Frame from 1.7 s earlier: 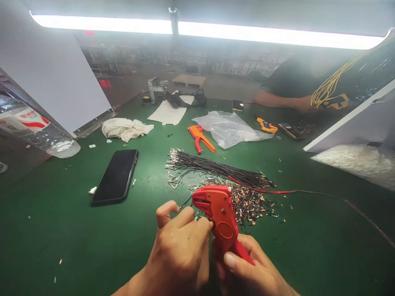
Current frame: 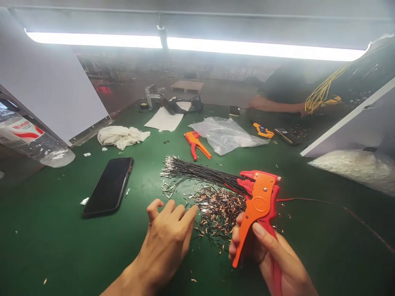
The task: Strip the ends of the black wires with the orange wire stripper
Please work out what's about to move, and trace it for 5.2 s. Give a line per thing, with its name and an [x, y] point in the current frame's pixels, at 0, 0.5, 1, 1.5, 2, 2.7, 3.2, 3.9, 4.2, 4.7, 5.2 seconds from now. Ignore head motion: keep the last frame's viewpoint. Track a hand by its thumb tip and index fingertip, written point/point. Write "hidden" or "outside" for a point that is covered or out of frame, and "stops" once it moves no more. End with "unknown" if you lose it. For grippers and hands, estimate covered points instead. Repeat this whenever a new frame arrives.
orange and red wire stripper: [260, 204] [261, 201] [263, 199] [256, 206] [251, 209] [248, 212] [253, 216] [262, 224] [256, 221] [229, 232] [243, 219]
thin black wire: hidden hidden hidden [215, 187] [217, 224] [219, 235] [218, 239] [221, 246] [209, 235] [206, 246] [208, 245]
left hand: [190, 212]/[197, 214] [202, 187]/[207, 193] [211, 182]/[213, 189] [210, 184]/[215, 188] [209, 221]/[215, 199] [210, 235]/[225, 215] [219, 237]/[213, 253] [223, 248]/[213, 259] [207, 231]/[201, 248] [198, 245]/[207, 264] [208, 257]/[221, 276]
right hand: [255, 221]/[240, 222] [255, 216]/[239, 218] [258, 215]/[242, 217] [255, 224]/[237, 226] [248, 241]/[226, 221] [252, 239]/[225, 235] [256, 252]/[227, 238] [267, 268]/[233, 246] [259, 261]/[224, 233] [243, 291]/[207, 256] [264, 282]/[232, 244]

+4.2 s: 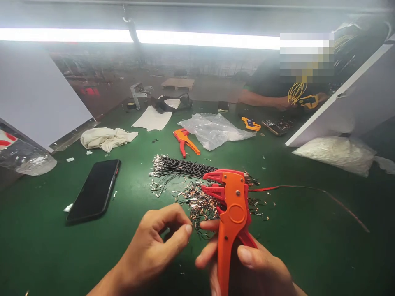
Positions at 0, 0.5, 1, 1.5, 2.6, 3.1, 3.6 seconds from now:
orange and red wire stripper: [235, 211] [212, 224] [223, 210] hidden [214, 238] [212, 238] [207, 232]
thin black wire: [192, 229] [187, 240] [189, 239] [192, 238] hidden hidden hidden
left hand: [190, 225]/[184, 242] [179, 240]/[188, 257] [192, 250]/[203, 267] [183, 243]/[190, 261] [189, 244]/[197, 265] [189, 245]/[196, 271] [188, 240]/[195, 262]
right hand: [237, 249]/[206, 226] [223, 278]/[191, 249] [241, 268]/[213, 236] unknown

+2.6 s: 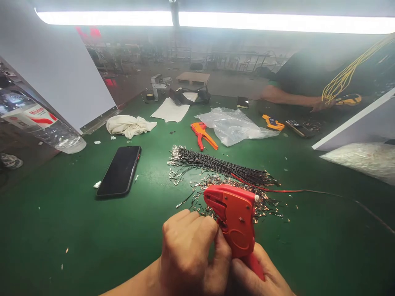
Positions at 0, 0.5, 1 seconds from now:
orange and red wire stripper: [238, 229] [236, 228] [230, 222]
right hand: [231, 259]/[217, 268] [236, 258]/[225, 273] [233, 251]/[224, 267]

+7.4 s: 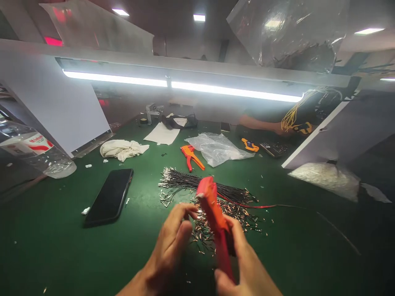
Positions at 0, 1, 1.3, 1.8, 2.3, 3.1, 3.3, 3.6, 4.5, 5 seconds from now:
orange and red wire stripper: [216, 220] [246, 202] [236, 211] [236, 216] [236, 216] [230, 221] [237, 218] [234, 221] [226, 237] [228, 244]
short black wire with metal terminal: hidden hidden hidden [204, 232] [202, 233] [194, 217] [196, 218] [198, 220] [202, 255] [207, 266]
left hand: [192, 220]/[198, 216] [171, 220]/[175, 228] [183, 210]/[188, 211] [204, 230]/[203, 230] [202, 222]/[195, 229] [199, 217]/[203, 218] [201, 220]/[206, 219] [202, 221]/[207, 224] [196, 253]/[199, 249] [206, 265]/[208, 259]
right hand: [220, 271]/[216, 219] [264, 244]/[236, 218] [255, 266]/[223, 226] [249, 260]/[219, 232] [253, 268]/[219, 234] [245, 275]/[211, 232] [248, 269]/[212, 225] [244, 271]/[211, 234] outside/[200, 262] outside/[196, 270]

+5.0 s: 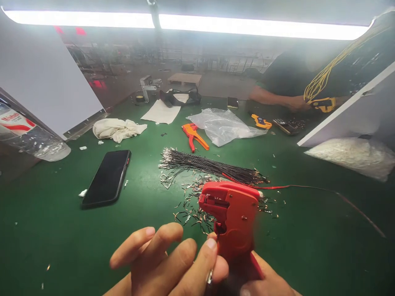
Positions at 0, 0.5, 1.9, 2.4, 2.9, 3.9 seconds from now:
orange and red wire stripper: [237, 230] [231, 232] hidden [233, 230] [238, 228] [238, 241]
short black wire with metal terminal: [213, 259] [215, 260] [217, 252] [209, 253] [189, 217] [188, 202]
left hand: [211, 258]/[214, 250] [204, 260]/[214, 249] [205, 254]/[214, 252] [205, 238]/[210, 241] [190, 216]/[200, 218] [184, 198]/[190, 201]
right hand: outside/[200, 255] [236, 291]/[213, 290] unknown

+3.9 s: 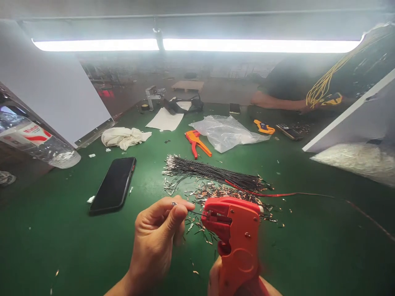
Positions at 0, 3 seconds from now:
short black wire with metal terminal: [190, 210] [198, 213]
left hand: [186, 206]/[192, 209] [203, 206]/[195, 226]

